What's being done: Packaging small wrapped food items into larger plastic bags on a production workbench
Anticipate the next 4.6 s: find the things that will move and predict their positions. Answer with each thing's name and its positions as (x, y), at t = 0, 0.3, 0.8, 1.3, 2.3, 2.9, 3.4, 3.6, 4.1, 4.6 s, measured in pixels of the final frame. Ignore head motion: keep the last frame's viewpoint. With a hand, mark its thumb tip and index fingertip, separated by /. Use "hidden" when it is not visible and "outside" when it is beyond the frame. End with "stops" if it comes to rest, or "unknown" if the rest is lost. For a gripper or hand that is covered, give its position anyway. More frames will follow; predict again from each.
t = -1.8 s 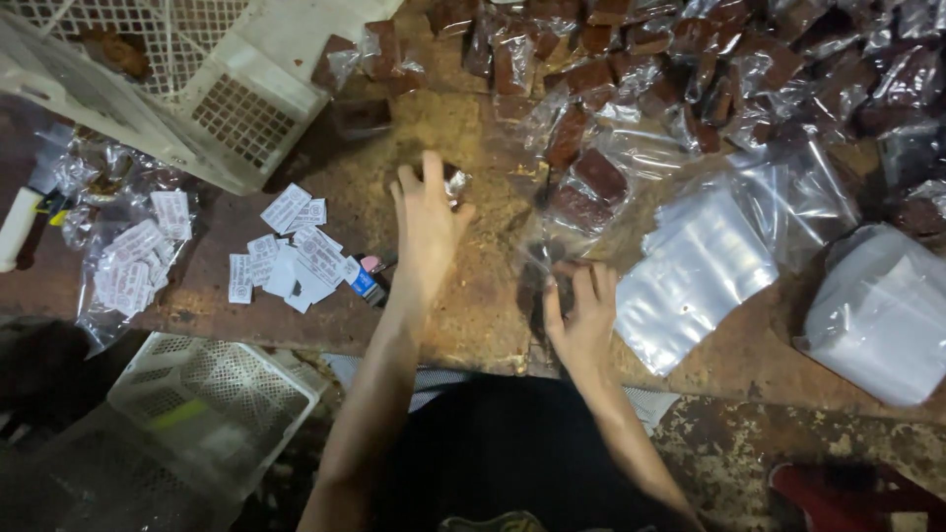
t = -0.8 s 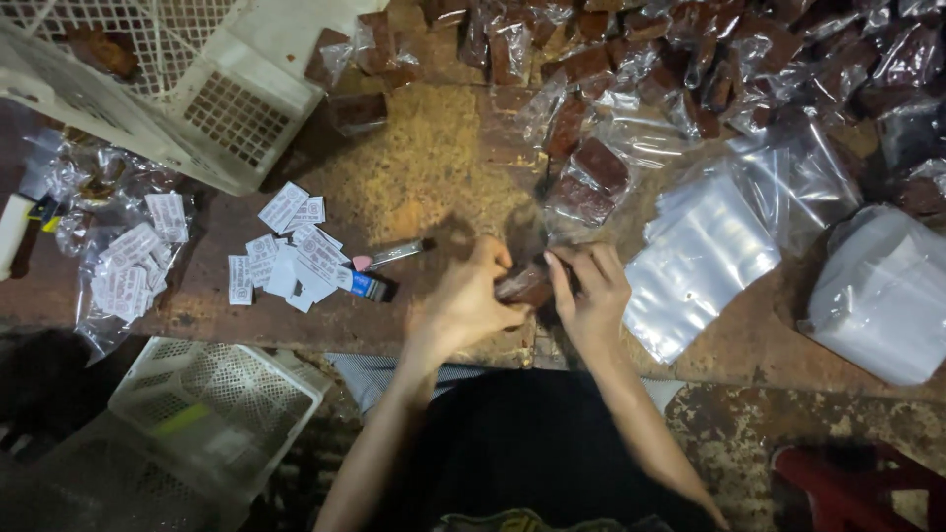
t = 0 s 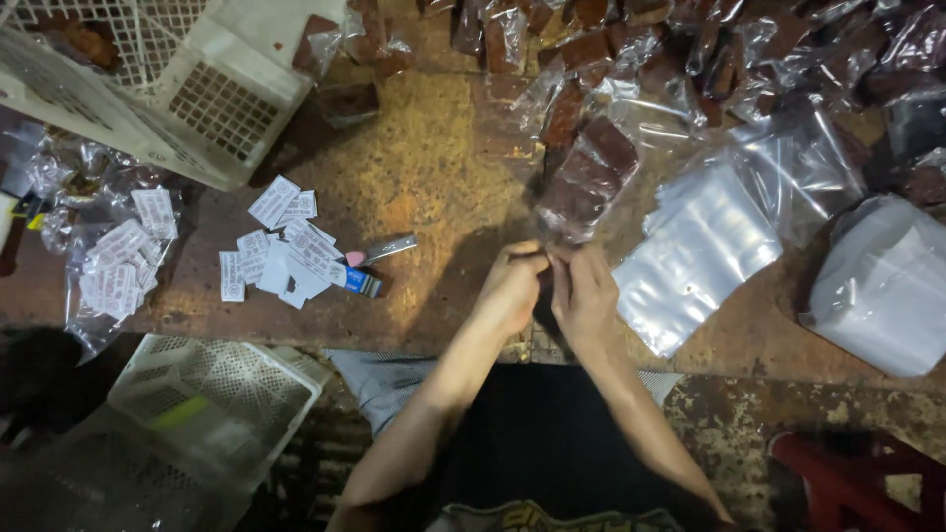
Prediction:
clear plastic bag of brown blocks: (585, 186) (595, 185) (593, 196) (593, 188) (597, 193) (590, 190) (577, 188) (584, 179) (603, 167) (607, 174)
wrapped brown food block: (316, 47) (316, 47) (316, 47) (306, 35) (557, 277) (538, 276) (535, 269) hidden hidden hidden
pair of wrapped brown food blocks: (375, 38) (375, 38) (375, 38) (375, 38) (375, 38) (375, 38) (375, 38) (375, 38) (375, 38) (393, 13)
left hand: (560, 252)/(551, 239) (547, 275)/(558, 261) (307, 77)/(382, 48) (308, 40)/(306, 48) (573, 295)/(552, 286) (540, 255)/(532, 260) (538, 250)/(526, 257) (533, 234)/(574, 236) (592, 240)/(582, 248) (421, 22)/outside
right hand: (556, 254)/(556, 257) (568, 265)/(581, 257) (564, 290)/(576, 280) (557, 293)/(576, 287) (578, 268)/(580, 266) (558, 274)/(559, 274) (547, 272)/(541, 267) (539, 288)/(535, 287) (556, 290)/(563, 289) (569, 298)/(578, 298)

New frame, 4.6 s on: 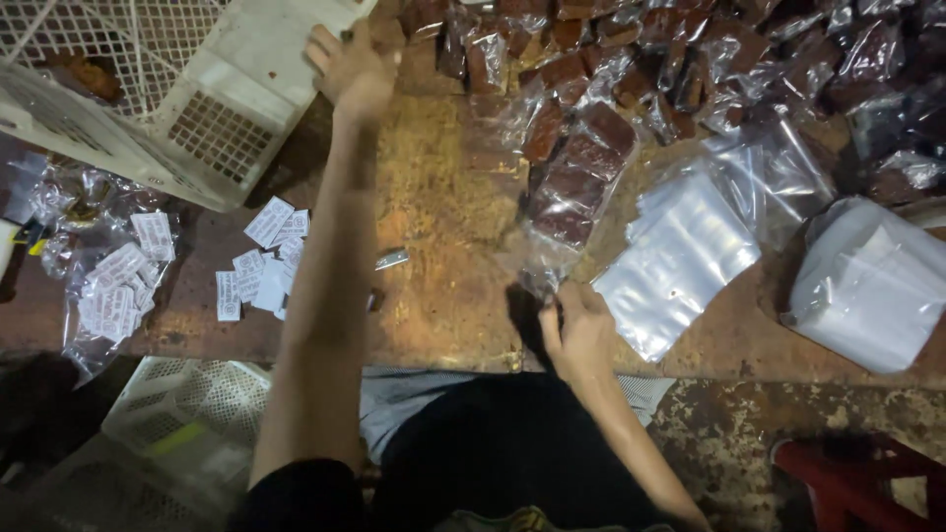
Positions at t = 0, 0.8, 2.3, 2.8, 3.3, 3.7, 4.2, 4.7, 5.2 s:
clear plastic bag of brown blocks: (578, 185) (576, 183) (572, 195) (575, 195) (560, 190) (539, 194) (548, 205) (544, 207) (553, 195)
pair of wrapped brown food blocks: (370, 44) (420, 74) hidden (539, 255) hidden hidden hidden hidden hidden
left hand: (397, 52)/(363, 28) (455, 105)/(440, 44) (516, 287)/(519, 289) (534, 279)/(543, 272) (521, 271)/(510, 254) (495, 272)/(490, 222) (262, 235)/(252, 232) (249, 228)/(232, 242) (475, 282)/(473, 272)
right hand: (549, 305)/(559, 305) (532, 300)/(566, 269) (527, 302)/(533, 297) (541, 304)/(556, 297) (552, 211)/(560, 193) (499, 216)/(506, 169) (500, 215)/(511, 169) (501, 229)/(525, 183) (483, 301)/(487, 296)

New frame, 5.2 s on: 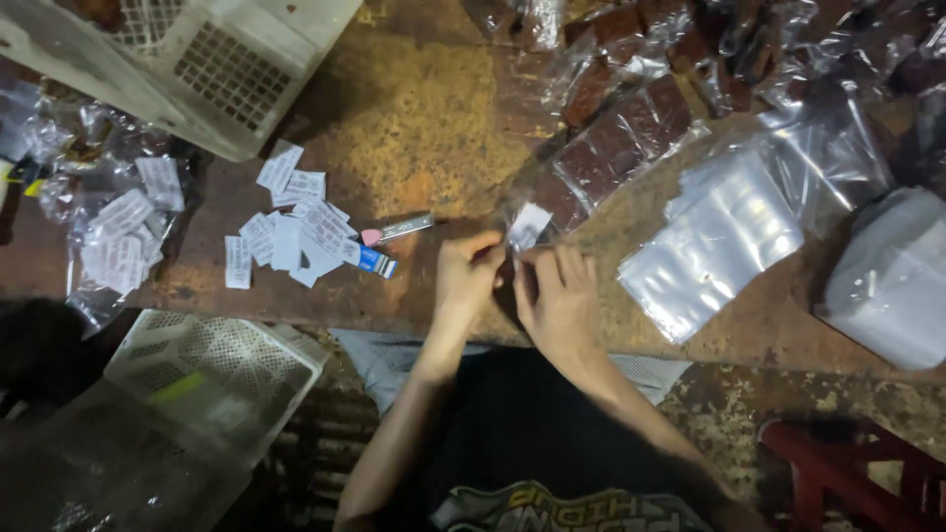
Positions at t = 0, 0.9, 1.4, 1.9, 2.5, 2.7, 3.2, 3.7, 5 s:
clear plastic bag of brown blocks: (603, 160) (622, 154) (605, 172) (574, 192) (596, 216) (588, 211) (614, 228) (626, 231) (623, 267)
white paper label: (529, 226) (579, 186) (569, 192) (576, 209) (591, 245) (581, 253) (592, 259) hidden hidden
left hand: (506, 248)/(504, 237) (551, 212)/(560, 201) (543, 225)/(533, 213) (503, 207)/(546, 184) (574, 191)/(578, 177) (557, 173)/(546, 158) (603, 209)/(594, 211) (623, 233)/(623, 221) (604, 248)/(598, 251)
right hand: (521, 268)/(526, 264) (535, 265)/(537, 265) (507, 285)/(509, 282) (557, 226)/(545, 175) (622, 214)/(636, 165) (615, 215)/(612, 211) (687, 162)/(707, 165) (607, 232)/(618, 221) (607, 262)/(658, 237)

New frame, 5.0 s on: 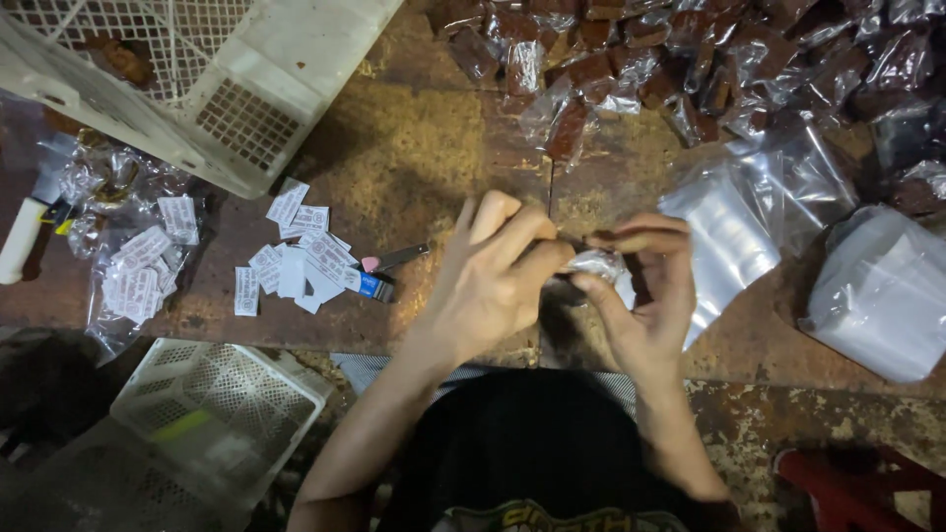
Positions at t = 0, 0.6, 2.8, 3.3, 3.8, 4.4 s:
clear plastic bag of brown blocks: (588, 273) (573, 262) hidden hidden hidden hidden
small metal and pink stapler: (395, 257) (397, 240) (381, 235) (398, 235) (412, 235) (412, 235)
empty clear plastic bag: hidden hidden hidden hidden (652, 239) (693, 263)
left hand: (569, 257)/(565, 259) (421, 251)/(392, 260) (378, 190)/(371, 226) (434, 206)/(383, 213) (588, 245)/(591, 254) (593, 285)/(589, 274)
right hand: (575, 271)/(619, 246) (586, 251)/(594, 251) unknown

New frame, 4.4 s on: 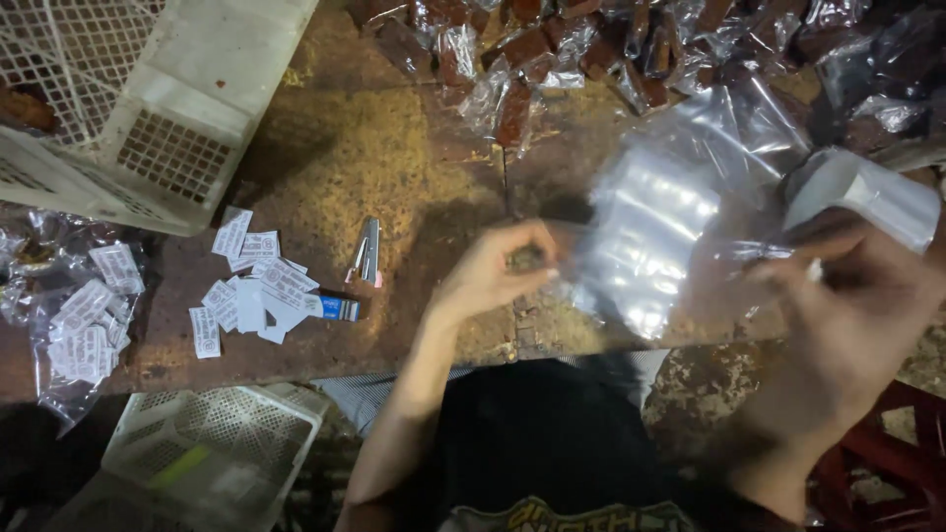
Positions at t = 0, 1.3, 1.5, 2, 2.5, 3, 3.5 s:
empty clear plastic bag: (650, 244) (605, 218) (602, 226) (561, 195) (568, 197) (567, 178) (543, 188)
wrapped brown food block: (404, 47) hidden hidden (387, 98) (372, 124) (415, 181) (519, 274)
left hand: (557, 278)/(550, 267) (382, 18)/outside (470, 5)/outside (394, 105)/(387, 35) (320, 72)/(335, 85) (455, 194)/(411, 164) (533, 290)/(517, 233)
right hand: (742, 251)/(770, 262) (565, 258)/(563, 255) (582, 298)/(574, 261) (541, 254)/(544, 242) (550, 269)/(539, 254) (540, 244)/(545, 217) (525, 237)/(544, 238)

